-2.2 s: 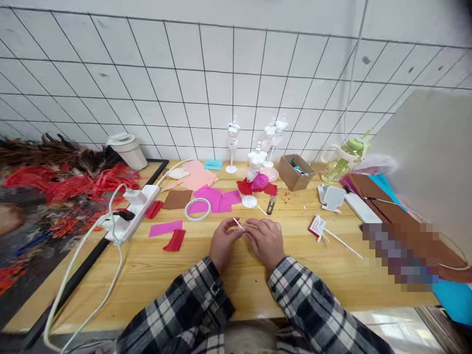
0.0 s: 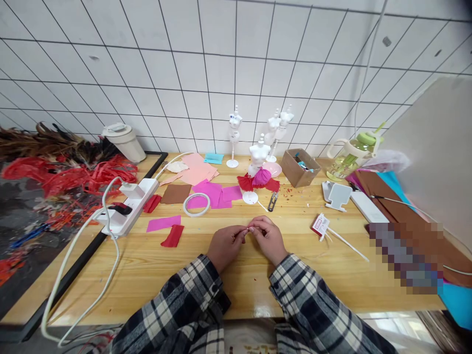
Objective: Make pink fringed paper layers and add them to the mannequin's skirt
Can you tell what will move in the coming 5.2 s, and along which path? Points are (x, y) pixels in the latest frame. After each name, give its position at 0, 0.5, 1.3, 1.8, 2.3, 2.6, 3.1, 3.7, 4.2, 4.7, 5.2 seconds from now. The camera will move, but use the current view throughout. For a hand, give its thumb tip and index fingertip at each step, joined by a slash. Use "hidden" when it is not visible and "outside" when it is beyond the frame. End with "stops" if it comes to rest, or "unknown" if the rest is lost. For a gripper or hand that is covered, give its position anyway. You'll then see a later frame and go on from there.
left hand: (246, 231)/(249, 237) (242, 231)/(244, 236) (244, 233)/(245, 239) (244, 235)/(245, 241) (243, 237)/(243, 243) (246, 237)/(248, 240) (240, 235)/(240, 238) (239, 242)/(235, 247) (244, 243)/(239, 247) (242, 240)/(238, 244) (244, 245)/(239, 250)
right hand: (250, 227)/(246, 229) (247, 232)/(241, 230) (248, 229)/(245, 231) (248, 232)/(244, 233) (247, 235)/(245, 235) (248, 233)/(247, 234) (256, 226)/(256, 227) (269, 227)/(267, 229) (340, 155)/(335, 155) (324, 162)/(319, 159) (251, 244)/(248, 243)

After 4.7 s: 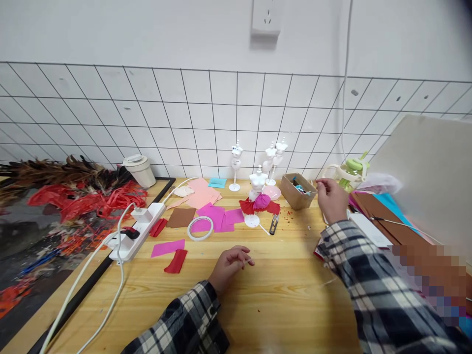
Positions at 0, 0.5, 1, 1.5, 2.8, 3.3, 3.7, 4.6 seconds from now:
left hand: (246, 266)/(242, 271) (248, 272)/(243, 277) (249, 275)/(244, 280) (261, 274)/(257, 257) (286, 279)/(281, 262) (285, 280)/(281, 257) (284, 280)/(282, 264) (275, 265)/(274, 257)
right hand: (319, 187)/(315, 184) (255, 271)/(253, 270) (259, 269)/(255, 272) (268, 267)/(263, 268) (293, 246)/(290, 247) (338, 264)/(337, 246) (321, 274)/(312, 261) (344, 277)/(330, 268)

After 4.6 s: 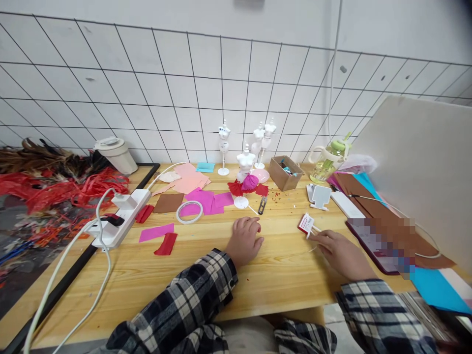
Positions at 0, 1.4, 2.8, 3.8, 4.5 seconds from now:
small red and white packet: (306, 224) (308, 229) (308, 237) (315, 224) (315, 224)
left hand: (261, 239)/(261, 233) (288, 252)/(287, 254) (272, 255)/(274, 261) (213, 214)/(233, 214) (213, 214)/(232, 215)
right hand: (322, 244)/(310, 239) (292, 250)/(288, 249) (316, 238)/(312, 221) (238, 235)/(230, 226) (233, 227)/(230, 229)

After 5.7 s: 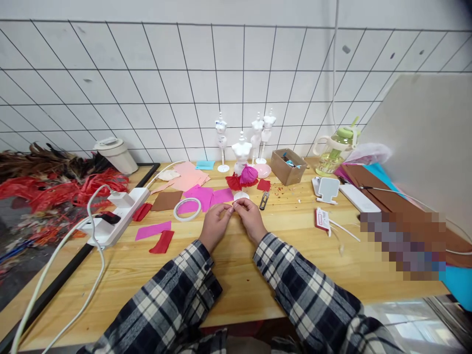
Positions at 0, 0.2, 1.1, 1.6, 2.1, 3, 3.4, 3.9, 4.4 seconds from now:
short white tape strip: (232, 206) (231, 210) (233, 211) (231, 210) (228, 210) (230, 211) (231, 212) (237, 210) (244, 207)
left hand: (232, 210)/(233, 213) (231, 211)/(232, 216) (232, 213)/(236, 215) (231, 213)/(235, 214) (227, 213)/(232, 215) (229, 215)/(234, 217) (231, 215)/(236, 215) (234, 220)/(237, 220) (227, 215)/(226, 218)
right hand: (233, 206)/(234, 207) (235, 210)/(233, 209) (235, 211)/(234, 212) (236, 212)/(233, 212) (233, 216)/(226, 212) (232, 215)/(229, 213) (234, 213)/(231, 212) (241, 208)/(240, 209) (246, 207)/(245, 208)

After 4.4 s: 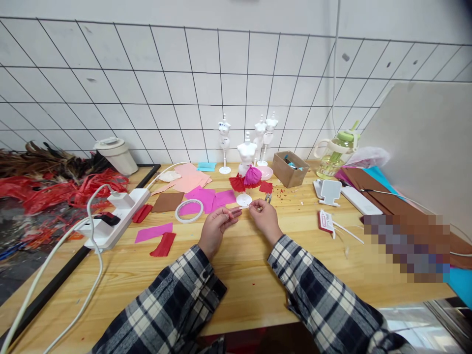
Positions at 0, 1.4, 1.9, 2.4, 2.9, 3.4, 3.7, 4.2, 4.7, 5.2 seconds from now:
left hand: (232, 214)/(231, 218) (221, 210)/(227, 204) (224, 205)/(225, 212) (228, 206)/(226, 215) (229, 206)/(225, 219) (240, 215)/(239, 211) (236, 213)/(238, 219) (245, 222)/(244, 217) (274, 246)/(269, 228) (273, 246)/(266, 230)
right hand: (250, 207)/(249, 209) (291, 175)/(288, 173) (238, 210)/(234, 203) (233, 210)/(232, 208) (246, 205)/(242, 207) (246, 207)/(243, 208) (257, 203)/(248, 195) (275, 209)/(277, 210) (273, 213)/(275, 215) (279, 206)/(279, 207)

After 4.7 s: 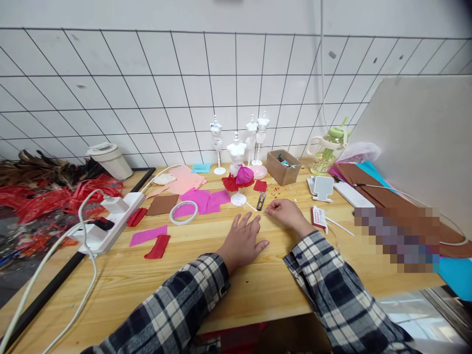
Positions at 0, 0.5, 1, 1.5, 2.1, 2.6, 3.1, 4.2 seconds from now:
magenta paper rectangle: (220, 198) (220, 198) (220, 198) (220, 198) (220, 198) (219, 199) (226, 222) (228, 226)
left hand: (267, 244)/(263, 227) (267, 244)/(260, 228) (266, 244)/(260, 234) (270, 249)/(262, 233) (250, 233)/(249, 221) (197, 219)/(199, 213) (207, 224)/(210, 218) (226, 239)/(225, 230)
right hand: (267, 212)/(269, 213) (272, 205)/(273, 205) (266, 213)/(268, 216) (269, 212)/(272, 214) (273, 199)/(271, 199) (216, 220)/(211, 207) (226, 231)/(228, 231) (233, 235)/(232, 228)

